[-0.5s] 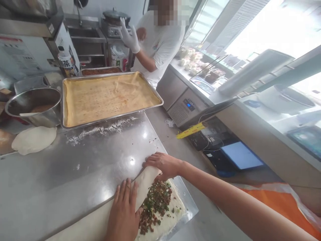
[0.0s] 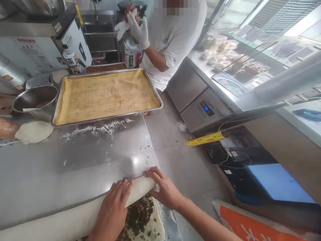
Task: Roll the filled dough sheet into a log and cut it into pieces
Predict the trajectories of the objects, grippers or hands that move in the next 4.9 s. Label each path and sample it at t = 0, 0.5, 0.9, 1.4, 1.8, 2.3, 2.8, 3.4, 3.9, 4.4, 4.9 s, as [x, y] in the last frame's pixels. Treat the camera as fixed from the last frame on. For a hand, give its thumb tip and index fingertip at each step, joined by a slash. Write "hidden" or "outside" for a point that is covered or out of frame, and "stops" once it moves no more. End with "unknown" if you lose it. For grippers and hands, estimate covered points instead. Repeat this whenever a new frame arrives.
long filled dough roll: [75, 222] [69, 234] outside outside outside outside outside outside outside outside outside
left hand: [121, 202]/[134, 181] [133, 209]/[148, 195] [127, 220]/[130, 201] outside outside outside outside outside outside outside outside
right hand: [153, 189]/[146, 178] [156, 224]/[154, 199] [142, 213]/[135, 198] unknown

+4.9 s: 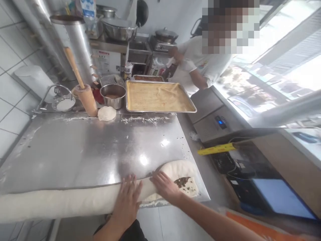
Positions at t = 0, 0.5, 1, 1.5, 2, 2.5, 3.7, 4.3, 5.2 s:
long filled dough roll: [93, 201] [108, 204] [125, 206] [135, 204] [127, 206] [124, 206] hidden hidden [76, 190]
left hand: [131, 204]/[138, 188] [156, 202]/[169, 190] [180, 205]/[193, 194] [183, 190]/[191, 177] [191, 216]/[198, 201] [182, 208]/[186, 198] [133, 152]/[128, 144] [131, 150]/[126, 142] [127, 148]/[120, 140]
right hand: [154, 192]/[147, 180] [177, 191]/[169, 181] [202, 199]/[196, 186] [200, 190]/[197, 179] [214, 216]/[209, 197] [203, 206]/[200, 197] [173, 145]/[178, 135] [154, 129]/[152, 122] [120, 135]/[118, 130]

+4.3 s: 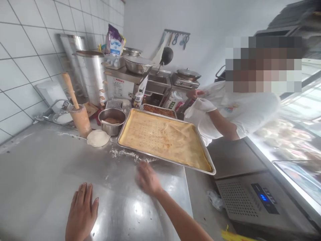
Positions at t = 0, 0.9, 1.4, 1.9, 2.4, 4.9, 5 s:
long filled dough roll: hidden outside outside hidden hidden [37, 204] [38, 206]
left hand: [96, 200]/[92, 185] [95, 193]/[88, 179] [51, 165]/[50, 153] [27, 136]/[24, 130] [70, 139]/[76, 131] unknown
right hand: [140, 177]/[140, 165] [92, 172]/[93, 164] [93, 171]/[96, 160] [93, 168]/[97, 158] [95, 169]/[97, 160] [47, 142]/[57, 134] [32, 174]/[41, 164]

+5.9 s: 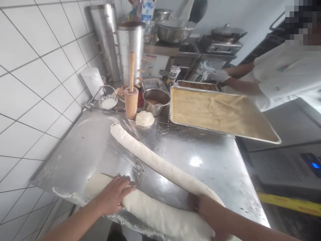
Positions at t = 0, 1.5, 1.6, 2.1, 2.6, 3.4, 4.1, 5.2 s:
long filled dough roll: [216, 208] [184, 201] [183, 201] [180, 211] [190, 227] [188, 229] outside [224, 233]
left hand: [120, 205]/[131, 186] [67, 176]/[75, 166] [63, 175]/[71, 166] [50, 169]/[60, 162] [95, 198]/[102, 183] [138, 211]/[144, 200] [173, 158]/[168, 159] [197, 235]/[201, 217]
right hand: outside/[202, 221] [168, 220]/[169, 197] [171, 221]/[171, 200] [185, 230]/[181, 206] outside/[193, 212] [178, 232]/[178, 217] [218, 209]/[220, 197] outside/[236, 226]

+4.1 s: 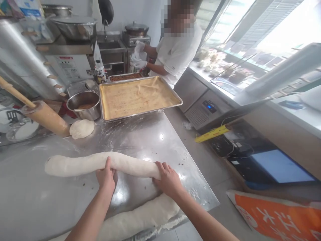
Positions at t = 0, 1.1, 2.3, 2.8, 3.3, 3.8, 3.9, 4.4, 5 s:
long filled dough roll: [158, 211] [161, 197] [164, 207] [174, 201] [126, 213] [86, 224] [85, 227] [117, 220] [142, 211]
left hand: [109, 157]/[108, 160] [149, 214]/[147, 195] [129, 226]/[126, 208] [115, 238]/[108, 210] outside outside outside outside outside
right hand: [157, 178]/[156, 166] [178, 198]/[170, 182] [184, 210]/[177, 192] [153, 210]/[148, 195] outside/[53, 228] outside outside outside/[47, 229] outside/[67, 227]

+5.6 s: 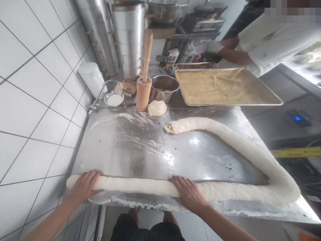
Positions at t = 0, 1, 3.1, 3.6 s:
long filled dough roll: [241, 192] [225, 196] [279, 207] [253, 196]
left hand: [103, 188]/[103, 175] [128, 203]/[134, 188] [169, 185]/[171, 179] [121, 190]/[120, 178]
right hand: [172, 192]/[171, 180] [229, 204]/[224, 184] [205, 198]/[202, 184] [172, 199]/[171, 182]

